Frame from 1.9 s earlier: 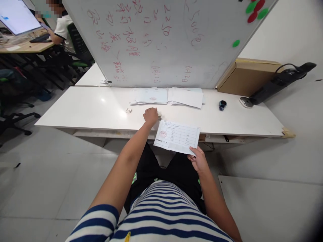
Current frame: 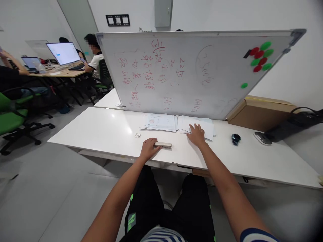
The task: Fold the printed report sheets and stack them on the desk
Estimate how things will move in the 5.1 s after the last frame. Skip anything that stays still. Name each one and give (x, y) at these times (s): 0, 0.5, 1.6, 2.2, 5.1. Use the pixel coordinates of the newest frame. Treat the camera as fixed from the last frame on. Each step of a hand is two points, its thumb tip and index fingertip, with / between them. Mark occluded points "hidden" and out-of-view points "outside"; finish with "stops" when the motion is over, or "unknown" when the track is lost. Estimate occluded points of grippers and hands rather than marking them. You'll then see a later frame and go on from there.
printed report sheets with stamped cover: (196, 126) (199, 127) (205, 159) (195, 154) (182, 162)
left hand: (161, 147)/(159, 142) (161, 147)/(159, 140) (189, 158)/(185, 154) (187, 154)/(182, 147) (185, 178)/(180, 178)
right hand: (188, 132)/(190, 126) (199, 137)/(196, 130) (208, 172)/(205, 170) (199, 136)/(196, 130) (192, 173)/(193, 171)

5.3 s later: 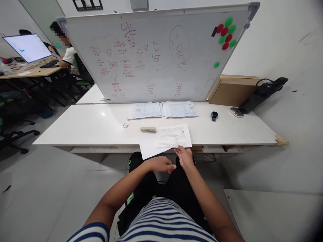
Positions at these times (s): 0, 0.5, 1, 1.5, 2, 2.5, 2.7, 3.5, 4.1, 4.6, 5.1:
printed report sheets with stamped cover: (169, 139) (176, 138) (171, 141) (171, 146) (169, 145) (169, 146) (169, 146) (168, 125) (164, 120) (166, 126) (166, 126)
left hand: (171, 161)/(166, 162) (149, 128)/(148, 125) (149, 149)/(147, 149) (161, 154)/(159, 152) (157, 153)/(159, 155) (157, 153)/(159, 155) (156, 151)/(157, 147) (159, 129)/(159, 130) (158, 128)/(157, 129) (160, 131)/(158, 131) (156, 129)/(157, 131)
right hand: (177, 145)/(181, 143) (184, 146)/(189, 143) (179, 152)/(184, 147) (176, 156)/(178, 152) (185, 147)/(185, 147) (182, 144)/(181, 143) (183, 145)/(181, 142) (173, 132)/(173, 130) (178, 118)/(176, 113) (183, 108)/(182, 108) (184, 117)/(183, 113)

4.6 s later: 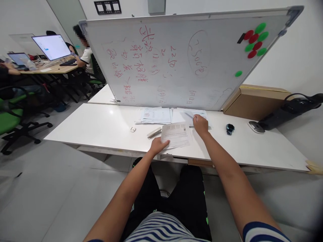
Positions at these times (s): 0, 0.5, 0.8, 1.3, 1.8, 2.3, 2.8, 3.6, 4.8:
printed report sheets with stamped cover: (175, 135) (176, 135) (173, 135) (174, 134) (182, 136) (178, 137) (176, 139) (180, 139) (178, 154)
left hand: (169, 141)/(166, 139) (165, 138)/(165, 140) (163, 135)/(167, 138) (166, 138)/(167, 137) (170, 142)/(170, 140) (170, 138)/(169, 135) (170, 139)/(168, 137) (170, 140)/(169, 136) (165, 126)/(163, 125)
right hand: (196, 118)/(194, 117) (198, 129)/(197, 125) (173, 149)/(168, 144) (172, 151)/(166, 147) (195, 137)/(197, 130) (190, 141)/(191, 139) (186, 143)/(184, 142) (191, 146)/(190, 144) (185, 158)/(184, 156)

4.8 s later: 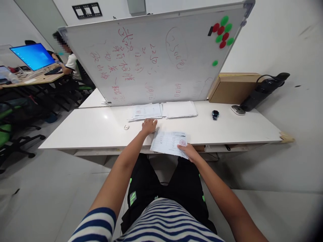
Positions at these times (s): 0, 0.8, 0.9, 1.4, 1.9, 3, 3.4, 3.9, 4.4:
printed report sheets with stamped cover: (170, 143) (168, 144) (169, 144) (168, 143) (169, 144) (183, 140) (181, 141) (179, 139) (173, 131)
left hand: (156, 120)/(154, 120) (157, 121)/(156, 121) (157, 122)/(156, 121) (158, 122)/(157, 122) (158, 124)/(156, 122) (149, 135)/(147, 128) stops
right hand: (177, 146)/(176, 144) (176, 145)/(175, 143) (176, 145)/(175, 143) (176, 145)/(175, 143) (176, 145)/(176, 144) (193, 142)/(193, 138) (190, 143)/(191, 138) (189, 141)/(188, 139) (180, 132)/(181, 129)

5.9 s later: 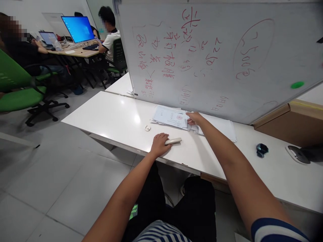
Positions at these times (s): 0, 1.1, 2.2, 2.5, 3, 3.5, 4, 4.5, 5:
printed report sheets with stamped cover: (173, 117) (169, 113) (180, 115) (186, 117) (186, 117) (171, 114) (169, 116) stops
pile of stapled reports: (170, 122) (169, 117) (176, 119) (181, 119) (181, 119) (170, 117) (169, 119) stops
white printed sheets with QR code: (219, 128) (219, 128) (219, 128) (219, 128) (219, 128) (219, 128) (219, 128) (217, 128) (215, 135)
left hand: (171, 145)/(170, 141) (156, 109)/(151, 110) (169, 119)/(162, 111) (171, 123)/(170, 115) (164, 121)/(162, 117) unknown
right hand: (185, 114)/(188, 116) (185, 114)/(186, 117) (201, 126)/(200, 121) (202, 135)/(202, 129) (186, 131)/(188, 126) (179, 115)/(185, 115) (201, 131)/(202, 124) (212, 139)/(208, 137) (224, 155)/(220, 147)

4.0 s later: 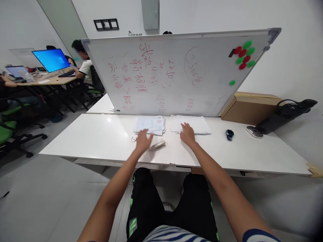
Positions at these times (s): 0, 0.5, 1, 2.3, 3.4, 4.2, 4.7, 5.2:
white printed sheets with QR code: (192, 124) (192, 126) (188, 132) (188, 151) (188, 148) (185, 149) (189, 154) (189, 153)
left hand: (150, 133)/(145, 129) (161, 146)/(159, 142) (169, 153)/(160, 141) (178, 147)/(177, 149) (176, 146)/(176, 147) (177, 147)/(176, 149) (175, 144)/(174, 143) (176, 145)/(175, 146)
right hand: (180, 131)/(180, 125) (190, 136)/(187, 135) (197, 146)/(194, 140) (197, 137)/(194, 133) (197, 136)/(197, 136) (200, 157)/(198, 151) (192, 171)/(186, 165) (195, 171)/(191, 162)

